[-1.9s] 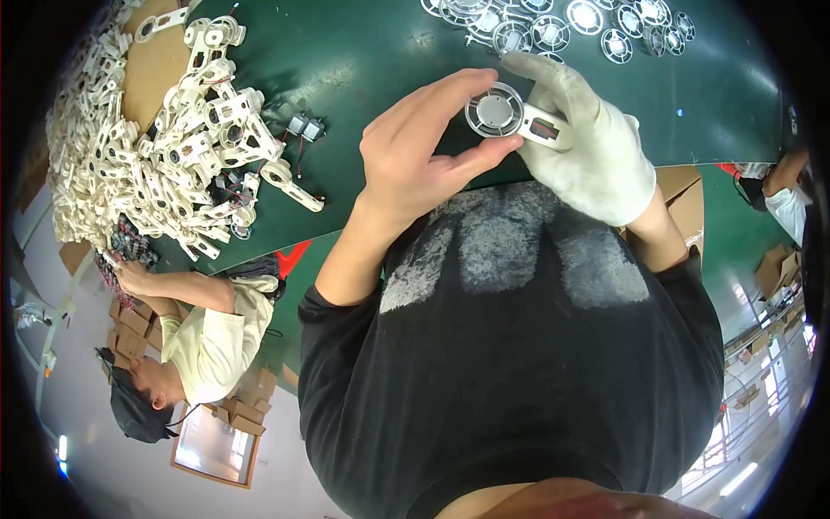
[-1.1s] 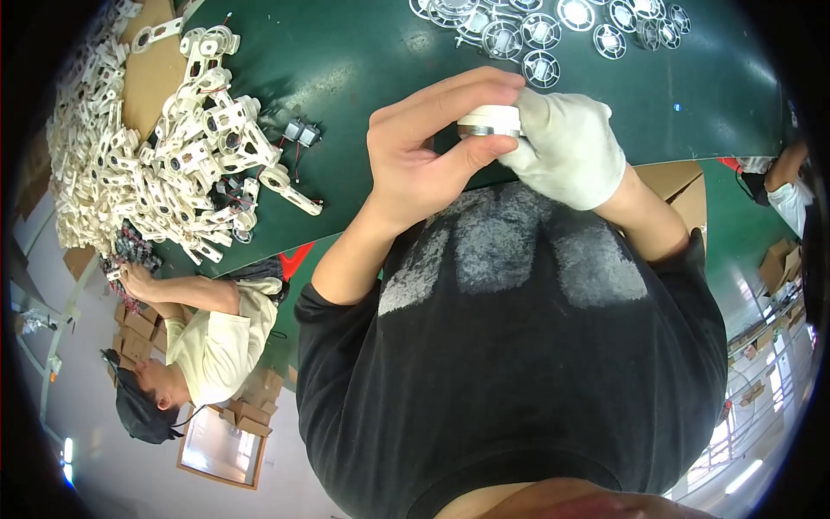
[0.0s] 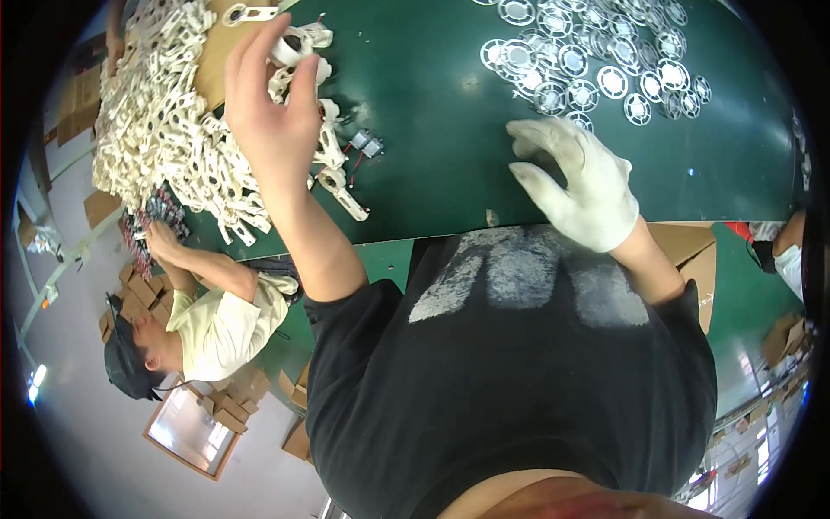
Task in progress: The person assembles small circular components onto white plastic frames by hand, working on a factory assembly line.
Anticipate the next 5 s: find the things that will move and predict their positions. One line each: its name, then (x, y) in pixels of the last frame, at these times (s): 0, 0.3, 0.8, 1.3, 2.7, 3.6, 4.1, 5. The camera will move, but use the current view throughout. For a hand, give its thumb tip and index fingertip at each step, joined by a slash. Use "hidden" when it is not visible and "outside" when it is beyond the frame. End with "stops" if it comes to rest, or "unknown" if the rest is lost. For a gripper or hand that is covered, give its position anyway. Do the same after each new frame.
white plastic fan frame: (293, 47) (518, 118) (652, 126) (599, 141) (546, 166) (531, 153) (539, 150) hidden
round silver grille: (578, 125) (578, 127) (577, 131) (547, 139) (528, 169) (523, 159) (523, 142) hidden
left hand: (319, 53)/(296, 18) (496, 142)/(515, 76) (575, 162)/(586, 128) (547, 140)/(557, 121) (548, 194)/(550, 136) (545, 173)/(546, 134) (532, 130)/(539, 119) (290, 82)/(275, 60)
right hand: (522, 173)/(521, 126) (524, 155)/(534, 98) (635, 133)/(645, 115) (597, 151)/(605, 132) (541, 165)/(543, 184) (515, 165)/(531, 152) (517, 167)/(531, 171) (525, 167)/(514, 159)

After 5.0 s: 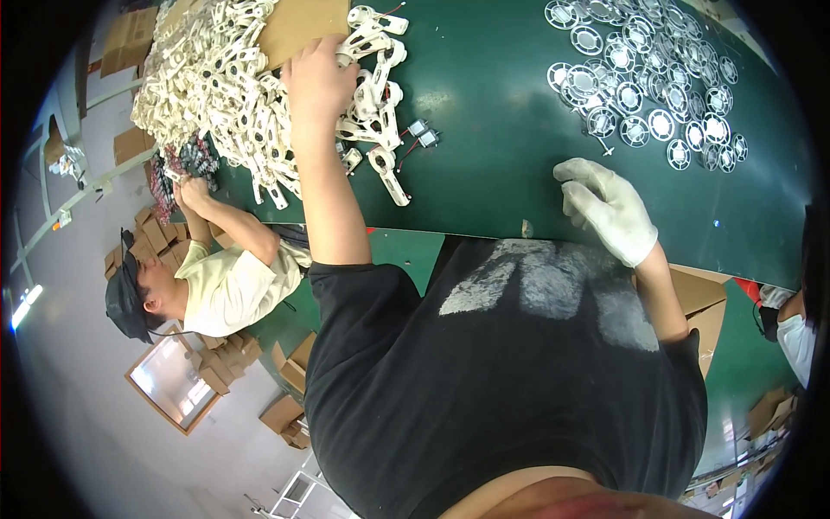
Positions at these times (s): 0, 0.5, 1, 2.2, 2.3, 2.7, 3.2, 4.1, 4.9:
white plastic fan frame: (350, 52) (568, 167) (633, 160) (596, 163) (594, 160) (567, 155) hidden hidden hidden
white plastic fan frame: hidden (356, 42) (356, 42) (356, 42) (356, 42) (356, 42) (348, 43) (626, 157) (605, 161)
round silver grille: hidden hidden (566, 93) (590, 171) (587, 168) (551, 137) hidden hidden hidden
round silver grille: hidden hidden hidden (573, 95) (573, 95) (573, 95) (573, 95) (578, 102) (593, 148)
left hand: (352, 62)/(341, 37) (532, 144)/(562, 137) (587, 105)/(588, 64) (604, 192)/(620, 151) (600, 183)/(615, 151) (553, 115)/(560, 102) (353, 53)/(331, 36) (572, 127)/(589, 88) (590, 173)/(610, 129)
right hand: (566, 187)/(556, 178) (577, 186)/(564, 151) (628, 180)/(632, 156) (576, 177)/(581, 166) (574, 172)/(586, 168) (571, 192)/(578, 163) (565, 198)/(567, 175) (619, 167)/(631, 149) (600, 173)/(608, 141)

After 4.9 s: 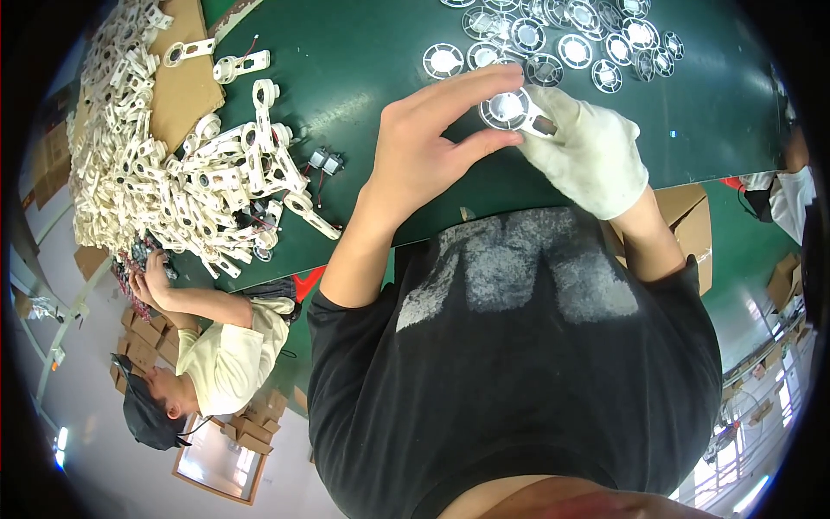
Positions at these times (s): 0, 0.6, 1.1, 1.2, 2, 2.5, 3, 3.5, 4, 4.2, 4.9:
white plastic fan frame: (240, 66) (240, 66) (240, 66) (240, 66) (240, 66) (235, 65) (532, 92) (510, 134) (504, 141) (503, 145) (511, 147)
round silver grille: (503, 106) (510, 132) (520, 132) (515, 129) hidden hidden hidden hidden hidden hidden hidden
round silver grille: (444, 61) (444, 61) (444, 61) (444, 61) (444, 61) (444, 61) (444, 61) (490, 133) (481, 138) (480, 140) (489, 143)
left hand: (510, 136)/(513, 80) (516, 155)/(531, 102) (528, 175)/(533, 84) (534, 173)/(529, 71) outside (235, 72)/(220, 58) (458, 76)/(451, 42) (490, 117)/(482, 105) (497, 171)/(483, 103) (498, 172)/(485, 98) (504, 181)/(492, 102)
right hand: (522, 130)/(520, 92) (531, 149)/(520, 155) (499, 147)/(506, 162) (502, 145)/(491, 138) (510, 140)/(501, 110) (499, 156)/(495, 132) (525, 112)/(534, 78) (525, 138)/(517, 122) (518, 154)/(505, 131) (520, 156)/(506, 134) (525, 164)/(515, 148)

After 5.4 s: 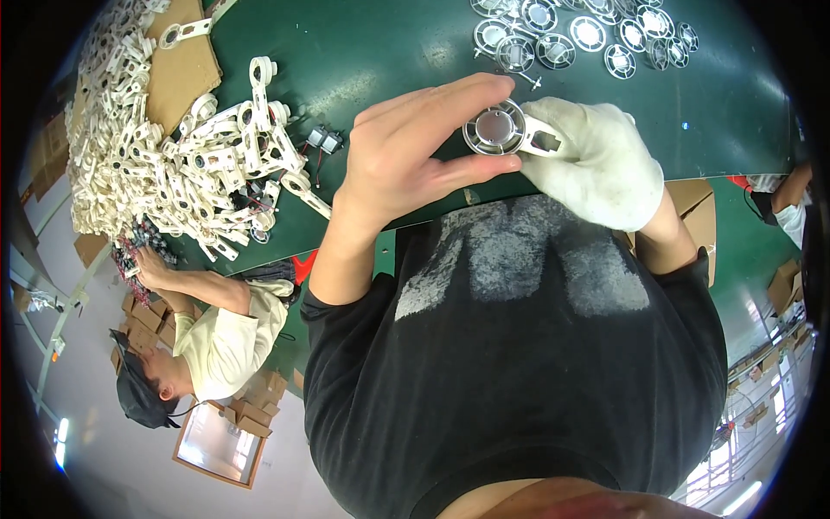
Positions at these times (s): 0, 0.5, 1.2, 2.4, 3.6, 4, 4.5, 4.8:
white plastic fan frame: (517, 131) (514, 109) outside hidden hidden hidden hidden hidden
white plastic fan frame: (184, 32) (184, 32) (184, 32) (572, 70) (519, 113) (515, 112) (522, 118) (521, 109)
round silver grille: (494, 127) (513, 126) hidden hidden hidden hidden hidden hidden
round silver grille: (515, 53) (515, 53) (515, 53) (515, 53) (500, 104) (499, 102) (505, 109) (526, 122)
left hand: (513, 158)/(497, 82) (528, 176)/(522, 80) outside (506, 88)/(504, 41) (501, 135)/(509, 65) (513, 143)/(510, 67) (512, 140)/(518, 79) (532, 158)/(543, 86)
right hand: (535, 153)/(522, 138) (491, 140)/(502, 145) (503, 119)/(493, 77) (569, 80)/(586, 63) (518, 114)/(516, 86) (517, 116)/(517, 90) (519, 133)/(518, 105) (505, 143)/(498, 136)

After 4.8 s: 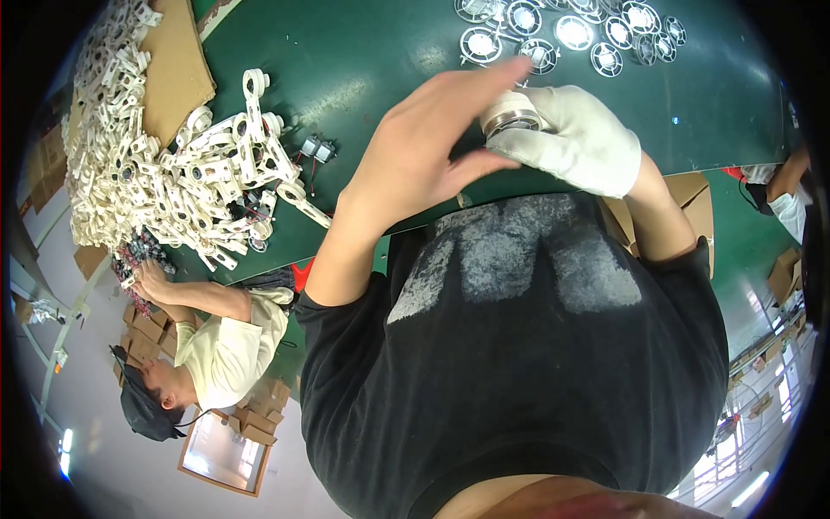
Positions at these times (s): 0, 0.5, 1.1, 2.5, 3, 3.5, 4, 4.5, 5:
white plastic fan frame: hidden hidden hidden (547, 79) (548, 100) (530, 111) (526, 114) (495, 107) hidden
white plastic fan frame: (254, 96) (254, 96) (260, 94) (294, 110) stops
round silver grille: (480, 45) (480, 45) (480, 45) (480, 45) (519, 96) (508, 101) (505, 109) (486, 117) hidden
left hand: (521, 161)/(528, 90) (498, 114)/(513, 92) (267, 78)/(241, 63) (496, 80)/(459, 30) (507, 121)/(525, 84) (507, 131)/(506, 93) (501, 140)/(495, 83) (506, 117)/(515, 85) (191, 6)/outside
right hand: (494, 147)/(488, 140) (489, 137)/(487, 108) (496, 138)/(484, 119) (537, 92)/(545, 72) (547, 105)/(551, 98) (523, 110)/(528, 97) (502, 129)/(510, 142) (475, 127)/(478, 107) (482, 133)/(471, 87)

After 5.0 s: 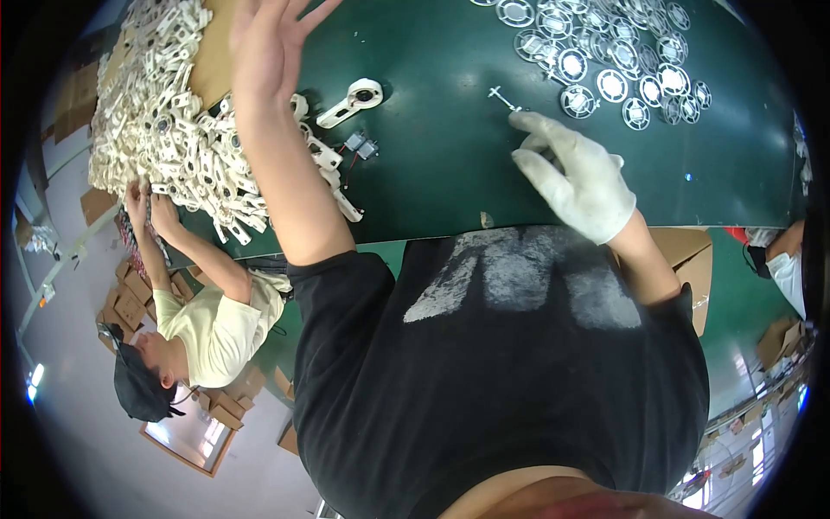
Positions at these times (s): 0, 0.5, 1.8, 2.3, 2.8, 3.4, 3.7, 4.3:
white plastic fan frame: (353, 101) (412, 92) (551, 143) (562, 144) (550, 134) hidden hidden hidden
white plastic fan frame: hidden hidden hidden hidden hidden hidden (273, 93) (546, 84)
round silver grille: (532, 45) (532, 45) (527, 131) (538, 133) (541, 148) hidden hidden hidden
left hand: outside (423, 73)/(409, 60) (536, 157)/(535, 101) (541, 165)/(562, 111) (555, 171)/(565, 114) outside (307, 89)/(285, 77) (541, 92)/(530, 63)
right hand: (521, 161)/(518, 119) (508, 171)/(518, 117) (543, 144)/(544, 124) (554, 143)/(563, 131) (530, 156)/(530, 147) (533, 155)/(534, 125) (532, 164)/(532, 139) (542, 117)/(560, 73)

